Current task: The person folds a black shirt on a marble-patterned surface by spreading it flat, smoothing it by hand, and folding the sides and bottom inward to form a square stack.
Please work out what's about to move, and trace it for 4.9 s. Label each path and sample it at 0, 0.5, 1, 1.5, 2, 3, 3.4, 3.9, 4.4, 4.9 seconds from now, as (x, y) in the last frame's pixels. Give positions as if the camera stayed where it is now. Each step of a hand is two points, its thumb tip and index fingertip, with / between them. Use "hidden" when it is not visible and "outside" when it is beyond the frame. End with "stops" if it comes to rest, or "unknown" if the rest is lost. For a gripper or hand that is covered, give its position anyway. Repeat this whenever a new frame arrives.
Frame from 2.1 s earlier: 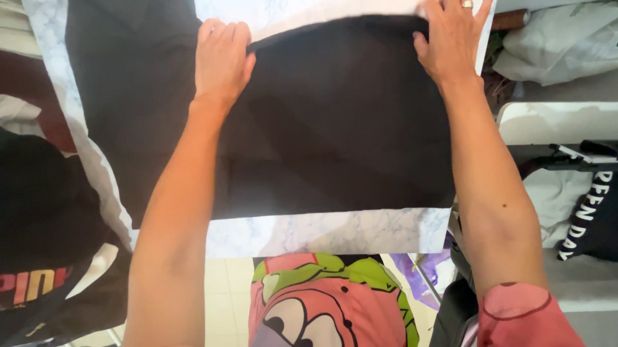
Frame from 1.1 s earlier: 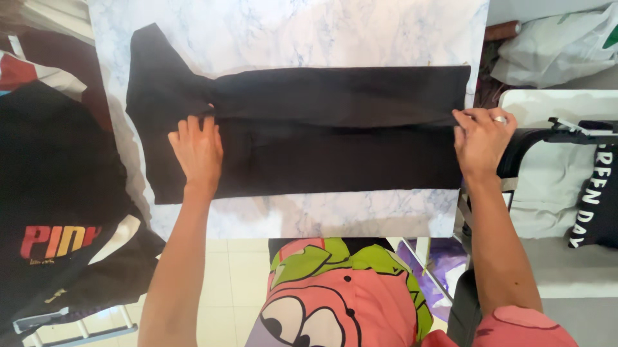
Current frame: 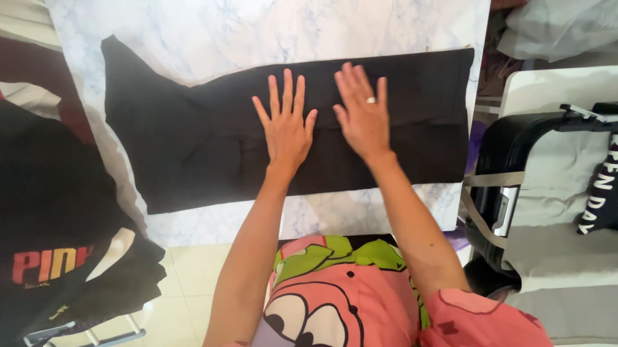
plain black T-shirt: (295, 130) (302, 129) (292, 168) (250, 190) (231, 190) (239, 184) (249, 186) (251, 179) (244, 182) (252, 176)
left hand: (315, 110)/(298, 76) (294, 110)/(270, 78) (285, 154)/(258, 126) (147, 163)/(102, 156) (120, 153)/(115, 146) (149, 211)/(161, 206) (143, 195)/(129, 195) (109, 141)/(112, 140) (97, 148)/(104, 145) (113, 145)/(96, 133)
right hand: (338, 108)/(340, 72) (417, 96)/(438, 63) (404, 133)/(420, 104) (278, 189)/(272, 179) (188, 211)/(179, 196) (197, 191)/(203, 184) (212, 200)/(224, 202) (208, 219)/(214, 211) (204, 221)/(209, 221) (212, 222)/(225, 224)

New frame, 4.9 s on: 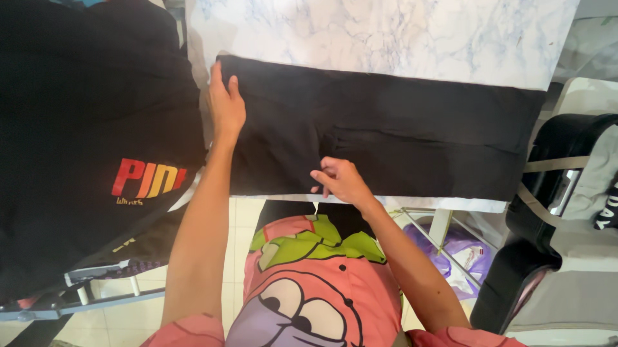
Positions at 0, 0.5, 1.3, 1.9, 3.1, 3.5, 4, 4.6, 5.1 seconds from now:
plain black T-shirt: (369, 135) (367, 132) (335, 139) (319, 148) (361, 143) (366, 139) (379, 141) (382, 141) (405, 144)
left hand: (234, 75)/(218, 59) (285, 130)/(273, 103) (251, 198)/(244, 184) (250, 189)/(244, 192) (252, 107)/(230, 84) (274, 107)/(253, 74) (281, 102)/(256, 64) (355, 146)/(356, 119) (359, 139)/(362, 132)
right hand: (313, 174)/(322, 179) (377, 141)/(383, 127) (291, 194)/(283, 176) (284, 186)/(280, 179) (386, 139)/(386, 135) (399, 150)/(402, 138) (469, 152)/(468, 145) (499, 152)/(499, 149) (494, 155)/(499, 148)

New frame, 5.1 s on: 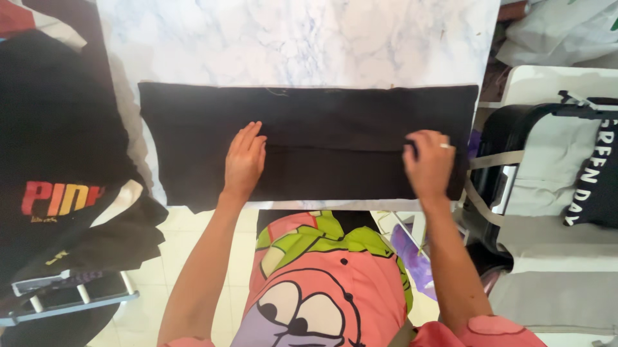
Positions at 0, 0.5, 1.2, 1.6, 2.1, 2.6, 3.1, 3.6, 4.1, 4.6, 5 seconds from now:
plain black T-shirt: (311, 145) (329, 139) (318, 134) (324, 132) (330, 132) (322, 136) (279, 144) (260, 141) (255, 145) (274, 144) (301, 134)
left hand: (261, 145)/(262, 137) (340, 130)/(334, 98) (380, 121)/(372, 83) (374, 119)/(362, 82) (342, 114)/(324, 81) (288, 133)/(262, 108) (226, 198)/(200, 185) (194, 198)/(179, 197) (190, 200)/(186, 211) (205, 174)/(192, 167) (219, 112)/(184, 79)
right hand: (411, 148)/(414, 139) (384, 127)/(388, 101) (450, 85)/(465, 81) (450, 85)/(458, 71) (446, 102)/(470, 74) (429, 122)/(448, 93) (255, 176)/(240, 162) (244, 197)/(230, 188) (231, 189)/(228, 185) (245, 165)/(242, 155) (295, 145)/(300, 118)

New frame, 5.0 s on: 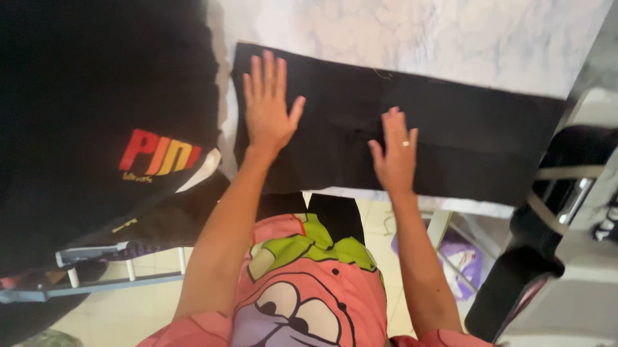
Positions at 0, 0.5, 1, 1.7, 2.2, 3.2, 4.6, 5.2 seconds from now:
plain black T-shirt: (384, 132) (393, 128) (404, 126) (417, 131) (415, 132) (400, 140) (401, 122) (399, 123)
left hand: (302, 98)/(278, 58) (335, 106)/(326, 70) (331, 84)/(318, 46) (400, 115)/(394, 77) (395, 122)/(387, 87) (282, 199)/(290, 170) (278, 91)/(270, 96) (281, 82)/(268, 81)
right hand: (369, 142)/(380, 117) (376, 124)/(393, 96) (467, 119)/(491, 97) (521, 119)/(549, 95) (448, 152)/(468, 124) (343, 189)/(342, 180) (353, 104)/(366, 96) (353, 97)/(352, 94)

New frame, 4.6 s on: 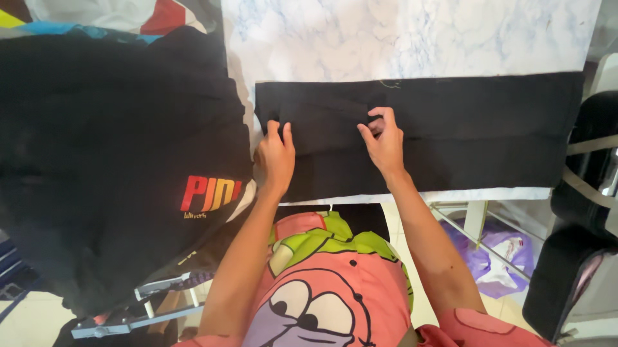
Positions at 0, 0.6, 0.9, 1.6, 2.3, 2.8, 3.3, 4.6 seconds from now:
plain black T-shirt: (413, 136) (411, 138) (414, 139) (410, 141) (411, 142) (412, 148) (411, 150) (403, 149)
left hand: (286, 125)/(280, 130) (288, 115)/(276, 116) (283, 112)/(276, 113) (297, 165)/(286, 148) (321, 204)/(310, 175) (291, 197)/(280, 188) (288, 200)/(282, 199) (312, 135)/(288, 105)
right hand: (362, 123)/(374, 114) (361, 118)/(359, 115) (365, 121)/(366, 103) (345, 161)/(348, 131) (350, 154)/(351, 121) (338, 153)/(335, 145) (324, 160)/(317, 149) (356, 145)/(361, 124)

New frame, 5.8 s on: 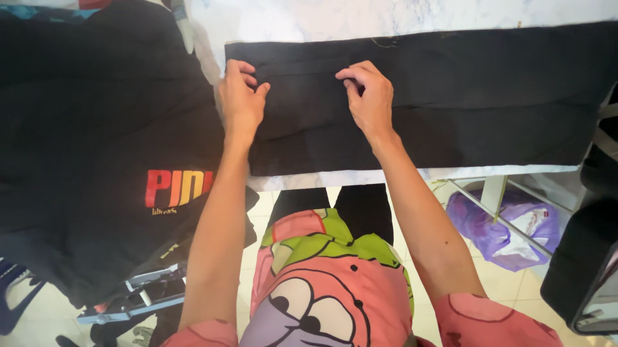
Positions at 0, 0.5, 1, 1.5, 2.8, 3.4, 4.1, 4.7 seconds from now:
plain black T-shirt: (406, 102) (406, 99) (412, 93) (413, 96) (426, 108) (420, 104) (413, 95) (415, 96)
left hand: (268, 87)/(249, 69) (264, 70)/(255, 48) (317, 92)/(298, 56) (313, 96)/(291, 58) (433, 84)/(424, 48) (431, 113)/(433, 85) (400, 92)/(406, 87) (401, 93)/(403, 91)
right hand: (346, 83)/(341, 77) (343, 90)/(339, 71) (330, 104)/(332, 69) (396, 111)/(414, 73) (549, 96)/(586, 66) (565, 121)/(568, 111) (574, 117)/(577, 111) (572, 117)/(577, 114)

